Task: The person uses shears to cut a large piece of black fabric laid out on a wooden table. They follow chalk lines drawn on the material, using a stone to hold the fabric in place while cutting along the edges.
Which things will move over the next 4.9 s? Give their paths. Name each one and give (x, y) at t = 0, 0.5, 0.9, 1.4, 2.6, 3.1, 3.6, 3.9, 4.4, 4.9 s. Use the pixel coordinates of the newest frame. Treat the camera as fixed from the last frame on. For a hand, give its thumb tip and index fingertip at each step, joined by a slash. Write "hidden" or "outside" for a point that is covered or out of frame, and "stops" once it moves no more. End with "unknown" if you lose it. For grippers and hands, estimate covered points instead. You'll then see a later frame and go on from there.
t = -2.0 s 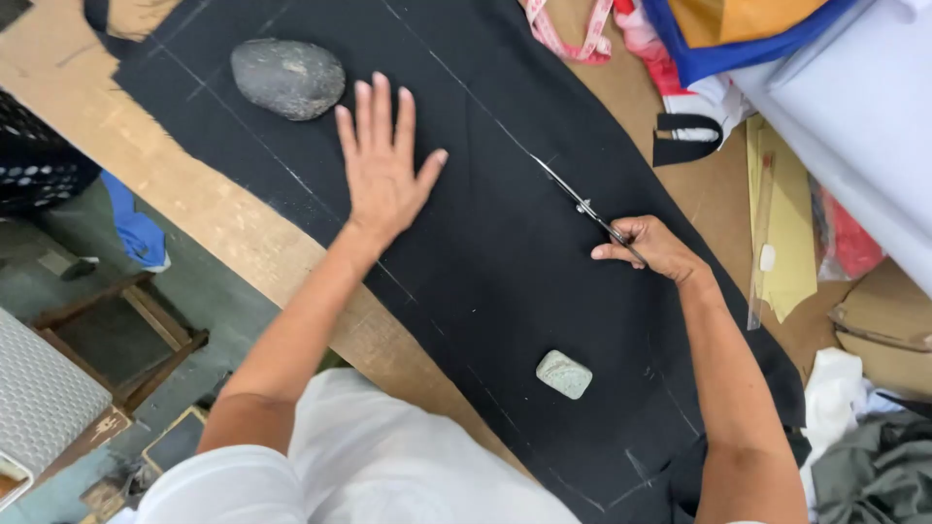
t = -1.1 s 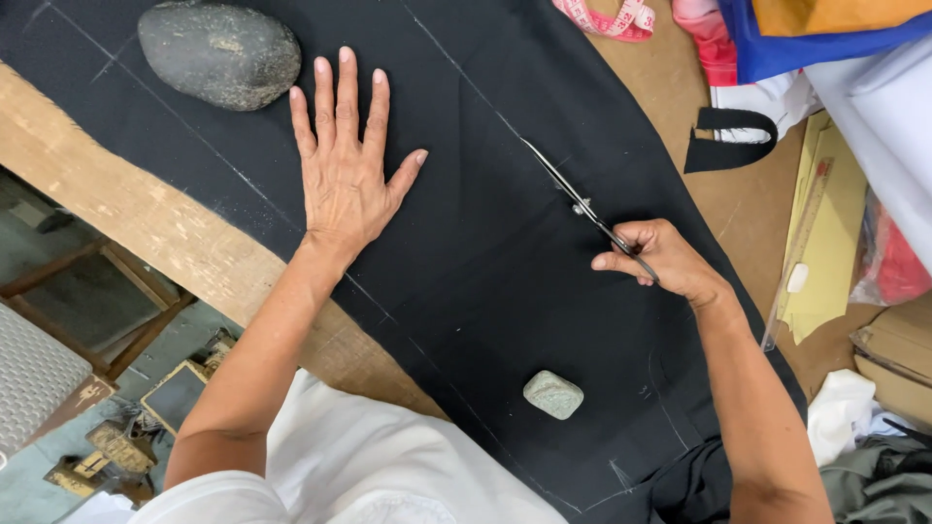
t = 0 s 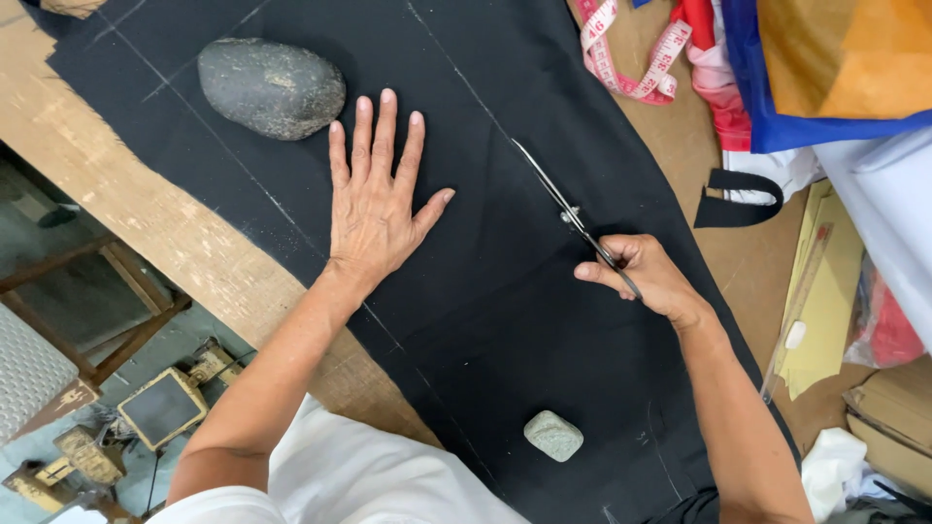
metal shears with black handles: (575, 220) (560, 199) (552, 188) (542, 178) (503, 128) (489, 115) (468, 89) (452, 67) (445, 58) (423, 31)
left hand: (454, 184)/(420, 113) (453, 190)/(421, 113) (451, 190)/(418, 112) (447, 190)/(416, 113) (440, 189)/(409, 110) stops
right hand: (573, 270)/(625, 279) (563, 252)/(597, 264) (556, 238)/(588, 254) (546, 230)/(578, 245) (508, 181)/(539, 201) (491, 173)/(528, 190) (467, 151)/(505, 168) (453, 121)/(496, 149) (448, 119)/(490, 142) (421, 93)/(467, 118)

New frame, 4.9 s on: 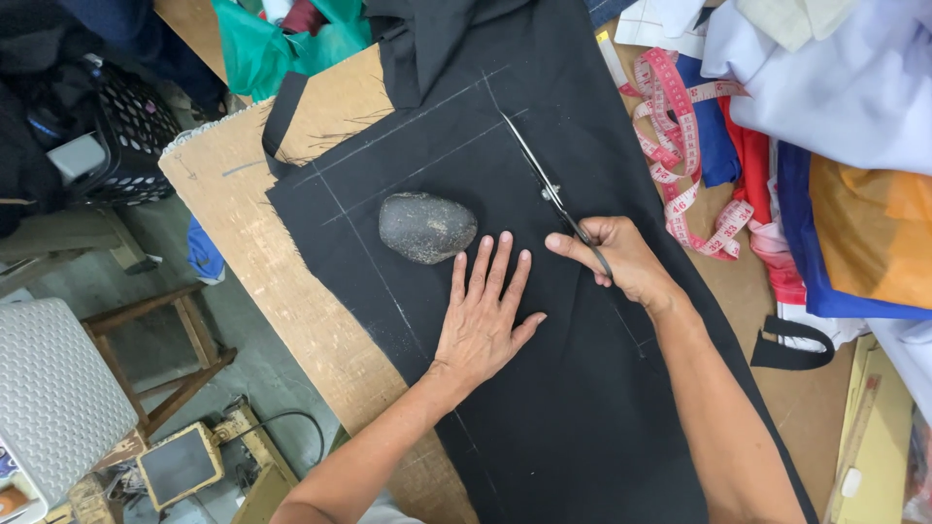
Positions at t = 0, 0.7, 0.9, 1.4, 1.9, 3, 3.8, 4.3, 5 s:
metal shears with black handles: (555, 196) (550, 192) (548, 193) (546, 192) (538, 185) (532, 166) (528, 160) (530, 158) (678, 441)
right hand: (546, 240)/(580, 262) (542, 236)/(575, 259) (540, 242)/(573, 260) (536, 244)/(572, 259) (531, 222)/(563, 254) (522, 206)/(554, 239) (518, 198)/(550, 232) (518, 200)/(549, 227) (633, 477)/(668, 501)

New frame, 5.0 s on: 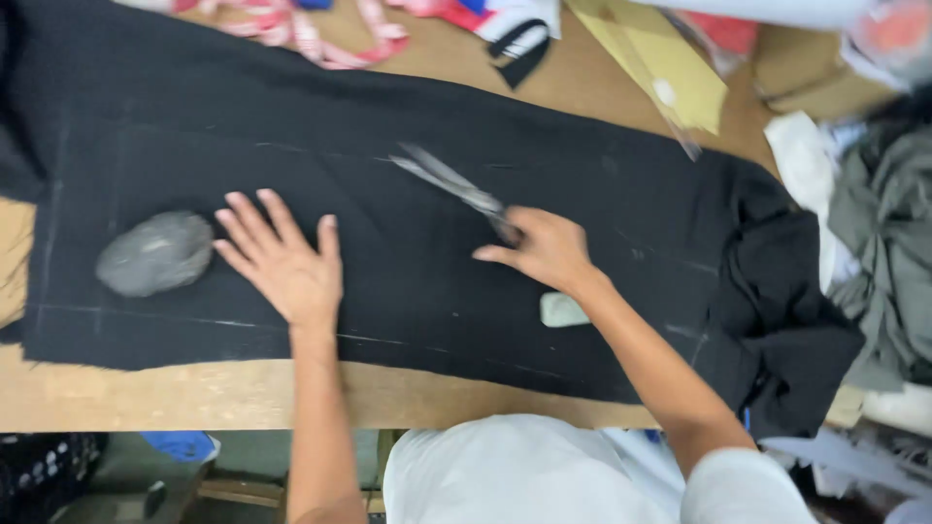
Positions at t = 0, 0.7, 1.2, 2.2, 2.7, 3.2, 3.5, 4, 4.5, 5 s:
metal shears with black handles: (478, 201) (776, 328) (762, 325) (786, 363) (752, 394) (728, 383) (716, 381) (718, 380) (715, 378) (712, 376)
left hand: (331, 222)/(266, 191) (619, 381)/(618, 352) (638, 398)/(635, 363) (693, 418)/(687, 406) stops
right hand: (476, 254)/(516, 241) (739, 339)/(756, 340) (736, 339)/(756, 346) (805, 397)/(818, 375) (780, 387)/(798, 404) (761, 400)/(774, 397) (749, 401)/(763, 394) (751, 399)/(765, 394) (749, 396)/(764, 391) (743, 398)/(761, 389)

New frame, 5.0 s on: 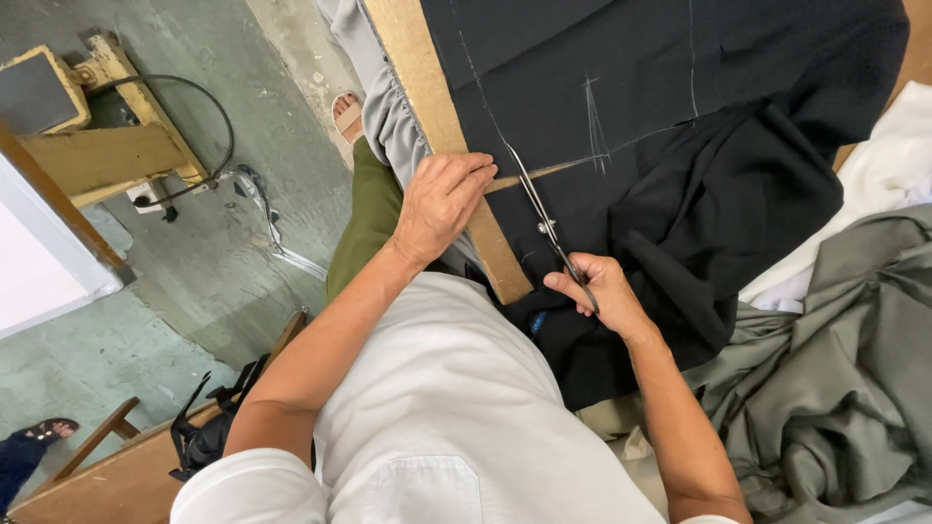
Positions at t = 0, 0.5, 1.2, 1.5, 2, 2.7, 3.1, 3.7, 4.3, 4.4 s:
metal shears with black handles: (549, 227) (542, 214) (534, 201) (531, 199) (524, 179) (517, 161) (514, 159) (505, 138) (498, 124) (496, 118)
left hand: (486, 179)/(493, 172) (486, 178)/(493, 168) (486, 183)/(493, 168) (485, 184)/(493, 166) (483, 182)/(492, 168) (480, 179)/(489, 168) (481, 180)/(490, 168) (469, 146)/(470, 118) stops
right hand: (546, 278)/(571, 293) (543, 261)/(564, 280) (536, 249)/(558, 272) (528, 252)/(554, 270) (522, 228)/(545, 251) (514, 208)/(539, 235) (505, 216)/(535, 237) (499, 187)/(522, 218) (492, 168)/(516, 206) (489, 165)/(514, 201)

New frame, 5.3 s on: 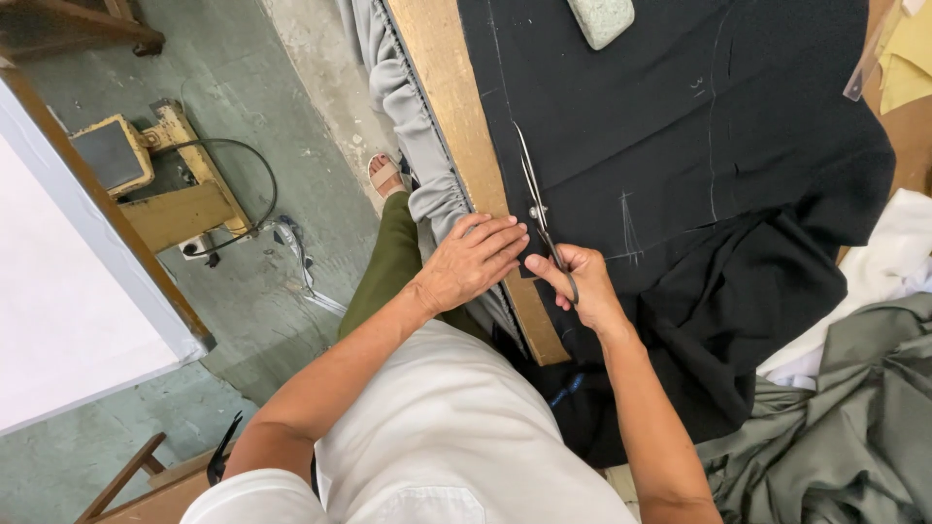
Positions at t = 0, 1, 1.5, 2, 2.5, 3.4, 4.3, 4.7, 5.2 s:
metal shears with black handles: (540, 214) (531, 179) (528, 170) (525, 157) (521, 152) (514, 110) (507, 71) (506, 66) (505, 62)
left hand: (521, 257)/(528, 237) (519, 256)/(523, 243) (505, 251)/(518, 238) (481, 143)/(494, 114) (480, 140)/(491, 115) (478, 138)/(490, 112) (477, 136)/(489, 109) (477, 134)/(488, 111) (476, 92)/(486, 28)
right hand: (529, 258)/(552, 282) (523, 217)/(538, 253) (513, 212)/(536, 245) (514, 196)/(534, 232) (509, 196)/(533, 229) (507, 147)/(524, 191) (501, 110)/(517, 158) (501, 106)/(515, 154) (496, 106)/(516, 151)

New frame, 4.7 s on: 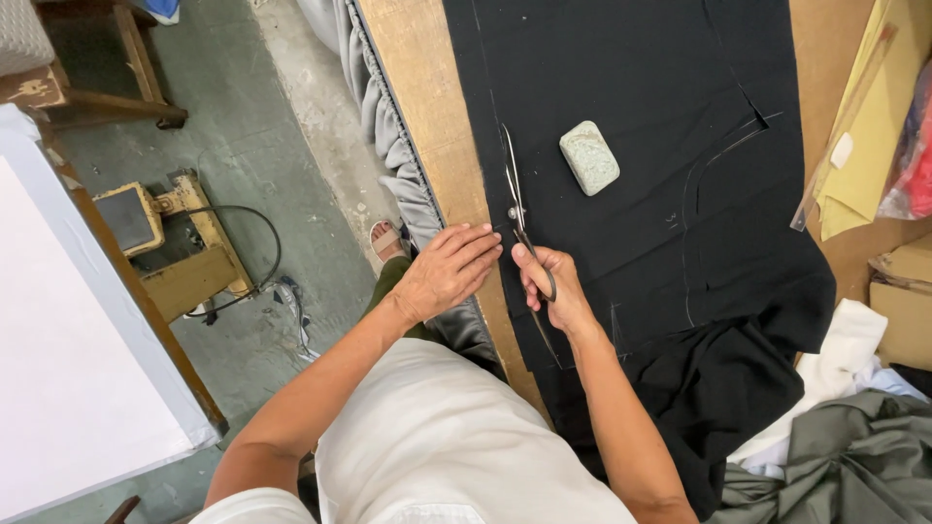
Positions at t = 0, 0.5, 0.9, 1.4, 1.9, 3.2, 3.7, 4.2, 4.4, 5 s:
metal shears with black handles: (518, 214) (518, 211) (514, 192) (515, 184) (513, 165) (507, 125) (503, 115) (500, 86) stops
left hand: (494, 269)/(503, 250) (495, 238)/(506, 194) (492, 234)/(499, 190) stops
right hand: (514, 245)/(524, 283) (510, 245)/(525, 280) (506, 225)/(520, 262) (508, 215)/(522, 254) (509, 193)/(522, 235) (500, 155)/(517, 198) (491, 153)/(516, 189) (494, 114)/(511, 162) (499, 102)/(511, 158) (494, 104)/(509, 155)

